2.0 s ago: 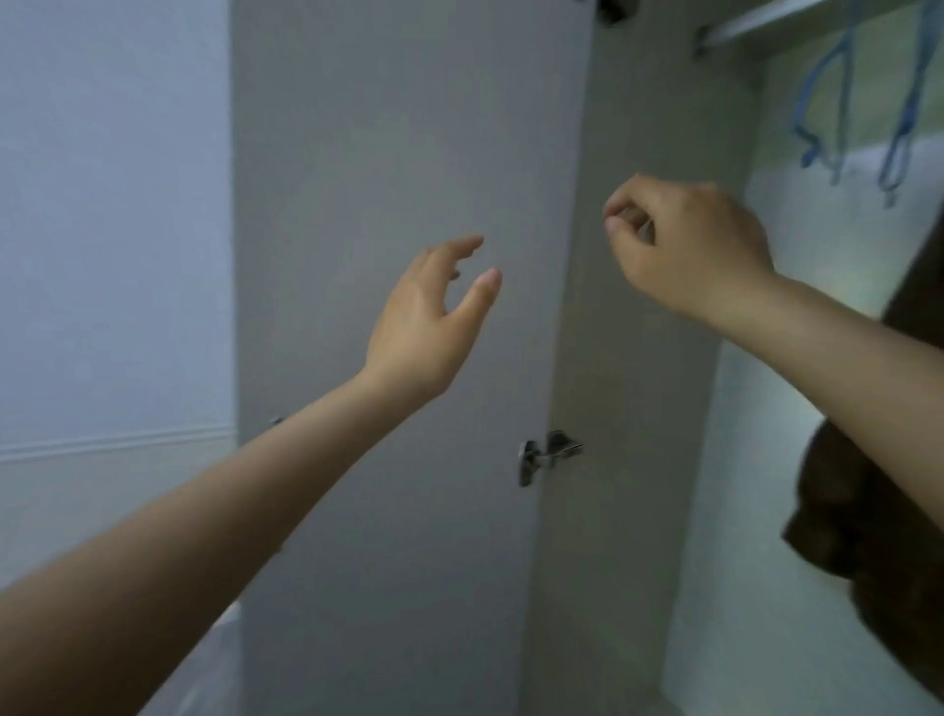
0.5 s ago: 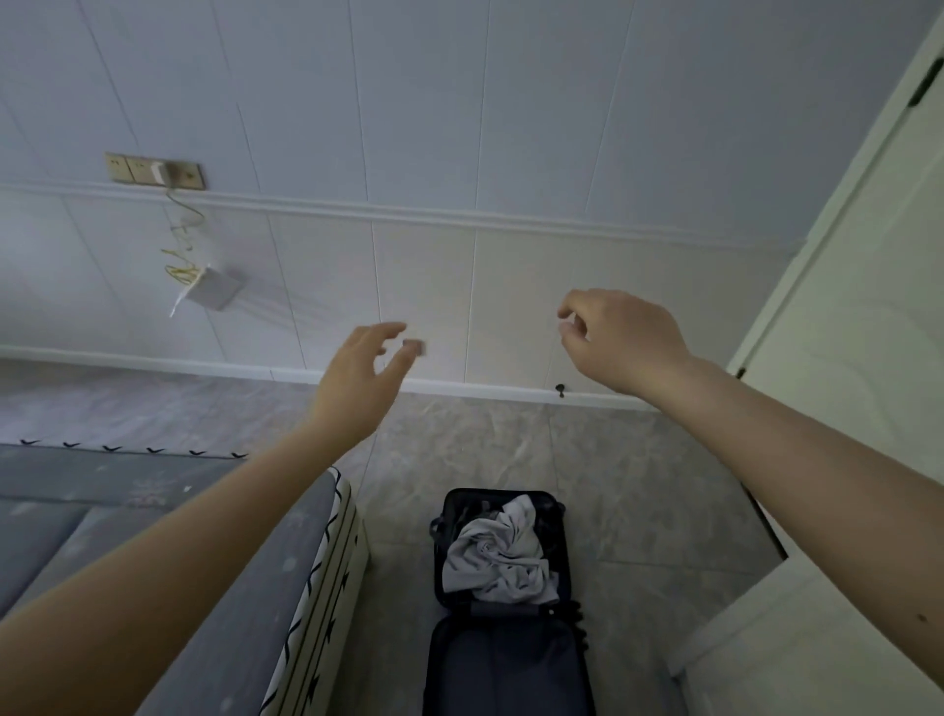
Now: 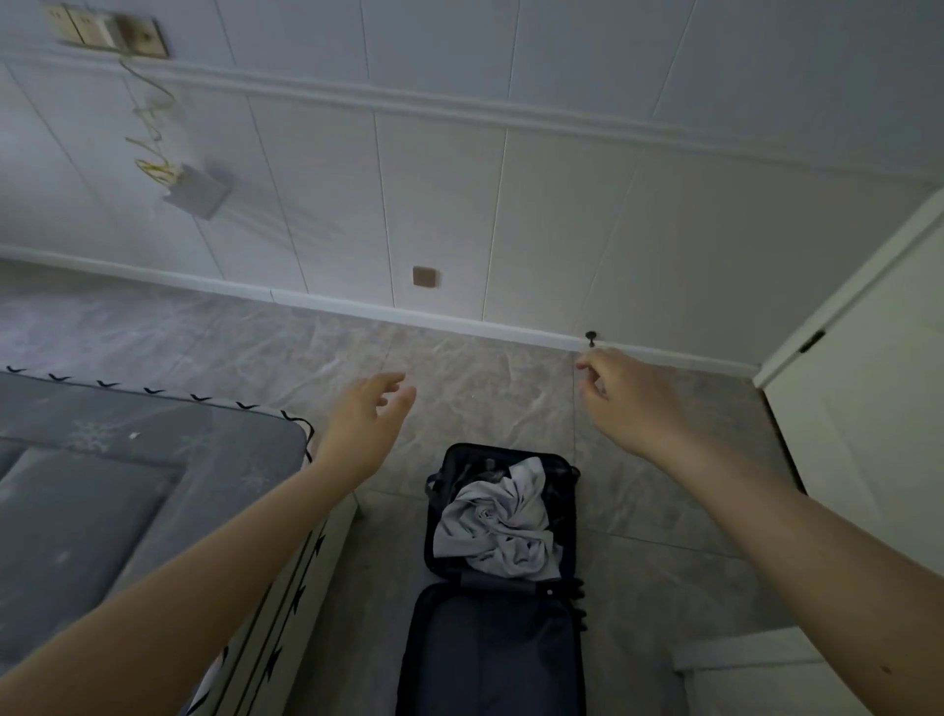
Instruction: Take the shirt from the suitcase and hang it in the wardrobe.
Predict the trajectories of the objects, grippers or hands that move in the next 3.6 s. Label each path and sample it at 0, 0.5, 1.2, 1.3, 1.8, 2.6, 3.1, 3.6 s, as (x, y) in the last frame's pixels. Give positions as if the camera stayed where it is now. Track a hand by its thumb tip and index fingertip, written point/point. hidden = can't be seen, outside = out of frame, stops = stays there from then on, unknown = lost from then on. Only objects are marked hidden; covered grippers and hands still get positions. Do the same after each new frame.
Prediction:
light grey button-up shirt: (499, 524) (499, 524) (499, 524) (499, 524) (489, 519) (491, 502) (511, 319) outside
left hand: (409, 385)/(406, 373) (427, 444)/(424, 437) (436, 531)/(432, 523) (439, 536)/(436, 527) (450, 546)/(448, 533) (450, 506)/(449, 498) (450, 325)/(450, 310) outside
right hand: (585, 369)/(575, 364) (532, 434)/(530, 452) (506, 534)/(510, 530) (506, 535)/(510, 529) (504, 534)/(506, 531) (510, 461)/(509, 462) (542, 215)/(539, 221) unknown

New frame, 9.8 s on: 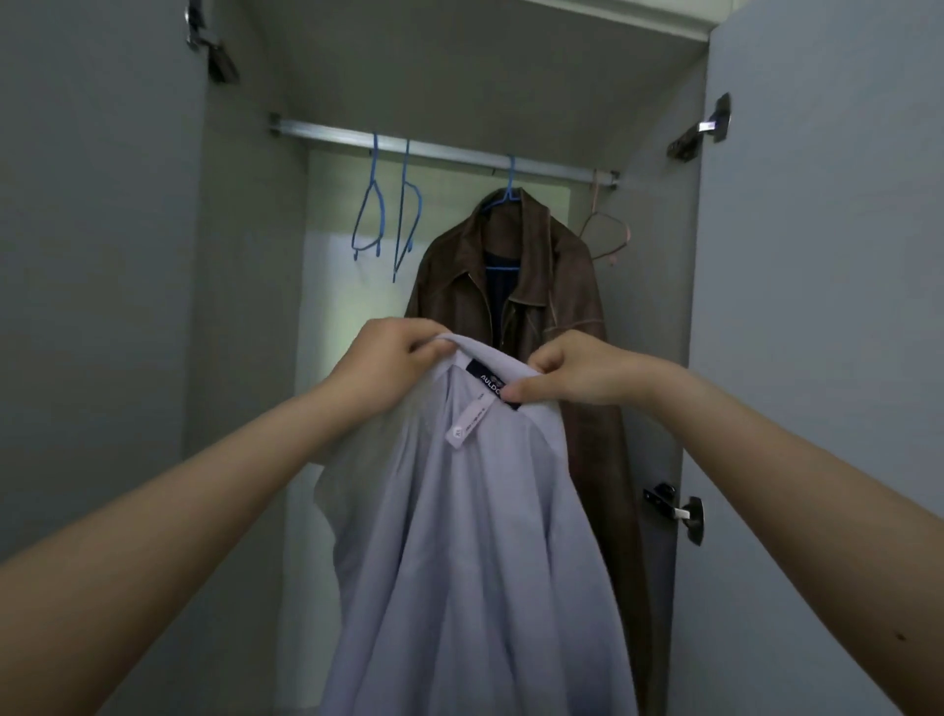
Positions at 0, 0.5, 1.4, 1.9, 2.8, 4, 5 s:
light grey button-up shirt: (465, 539) (491, 479) (485, 432) (516, 402) (513, 384) (451, 464) outside
pink clothes hanger: (603, 230) (603, 230) (603, 230) (603, 230) (598, 237) (599, 288) (630, 437)
left hand: (447, 336)/(459, 346) (455, 330)/(447, 327) (460, 306)/(464, 324) (509, 285)/(518, 299) (505, 276)/(512, 292) (453, 359)/(468, 376) (389, 589)/(420, 597)
right hand: (496, 391)/(529, 404) (505, 379)/(511, 381) (512, 316)/(534, 346) (562, 302)/(569, 321) (609, 218)/(603, 226) (613, 303)/(605, 303) (614, 490)/(604, 499)

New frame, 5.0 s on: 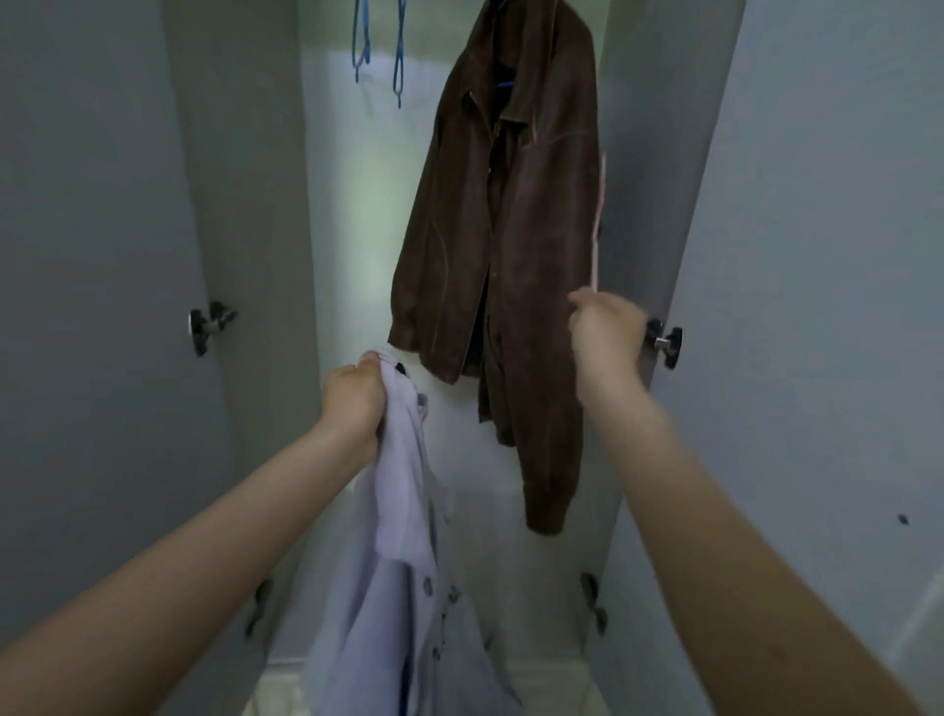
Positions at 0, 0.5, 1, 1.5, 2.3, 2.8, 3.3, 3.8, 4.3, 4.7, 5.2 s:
light grey button-up shirt: (398, 568) (318, 683) (261, 708) outside outside outside (276, 640) (300, 664) (293, 641) (276, 605) (259, 623)
pink clothes hanger: (596, 244) (490, 387) (292, 427) (292, 476) (377, 593) (436, 634) (400, 679) (376, 639) (378, 593) (395, 559) (391, 411)
left hand: (377, 366)/(398, 370) (311, 460)/(323, 474) (279, 461)/(293, 466) (284, 477)/(273, 506) (360, 572)/(354, 594) (318, 556)/(328, 551) (316, 449)/(321, 446) (358, 476)/(363, 479) (366, 475)/(373, 480) (340, 449)/(318, 451) (296, 365)/(259, 399)
right hand: (576, 295)/(563, 300) (484, 497)/(451, 473) (374, 576)/(327, 565) (399, 592)/(366, 586) (382, 654)/(290, 659) outside outside (390, 679)/outside (388, 628)/(360, 675) (410, 576)/(374, 630) (521, 597)/(499, 586)

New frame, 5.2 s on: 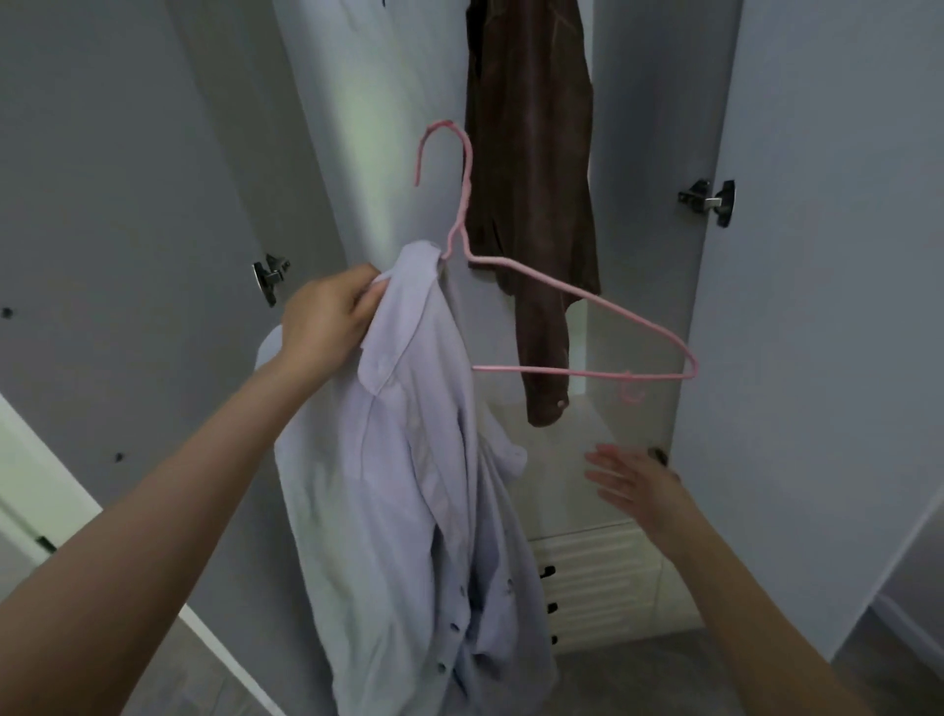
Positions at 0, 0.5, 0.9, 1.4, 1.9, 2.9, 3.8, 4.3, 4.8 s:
light grey button-up shirt: (413, 495) (450, 497) (483, 484) (512, 473) (536, 452) (582, 417) (680, 388) (657, 373) (657, 382)
pink clothes hanger: (479, 303) (486, 295) (458, 352) (492, 356) (474, 311) (597, 243) (766, 186) (750, 170) (672, 211)
left hand: (383, 278)/(360, 314) (399, 282)/(391, 317) (365, 329)/(353, 353) (399, 360)/(399, 365) (402, 344)/(412, 358) (544, 330)/(541, 318) (424, 241)/(438, 251) (446, 169)/(485, 177) (545, 224)/(523, 250)
right hand: (615, 456)/(592, 452) (530, 447)/(529, 460) (632, 332)/(627, 331) (622, 279)/(611, 282) (573, 296)/(566, 284) (670, 252)/(696, 285) (879, 183)/(865, 218) (859, 172)/(841, 203) (816, 150)/(825, 189)

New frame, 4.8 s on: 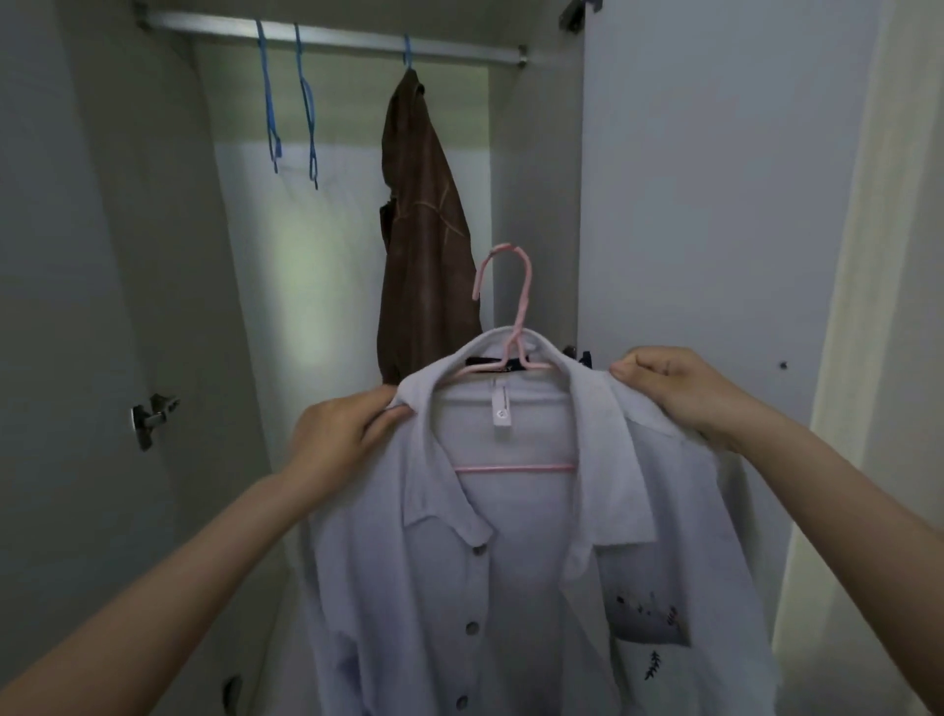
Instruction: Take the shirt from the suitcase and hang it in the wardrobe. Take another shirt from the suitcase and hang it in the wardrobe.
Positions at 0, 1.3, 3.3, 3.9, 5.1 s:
light grey button-up shirt: (524, 539) (638, 389) (518, 244) (498, 240) hidden
pink clothes hanger: (510, 399) (583, 240) (490, 92) hidden hidden
left hand: (406, 405)/(391, 421) (525, 309)/(529, 294) (494, 186)/(472, 158) (383, 175)/(363, 147) unknown
right hand: (608, 360)/(617, 390) (687, 206)/(693, 200) (517, 118)/(524, 114) (424, 85)/(418, 83) unknown

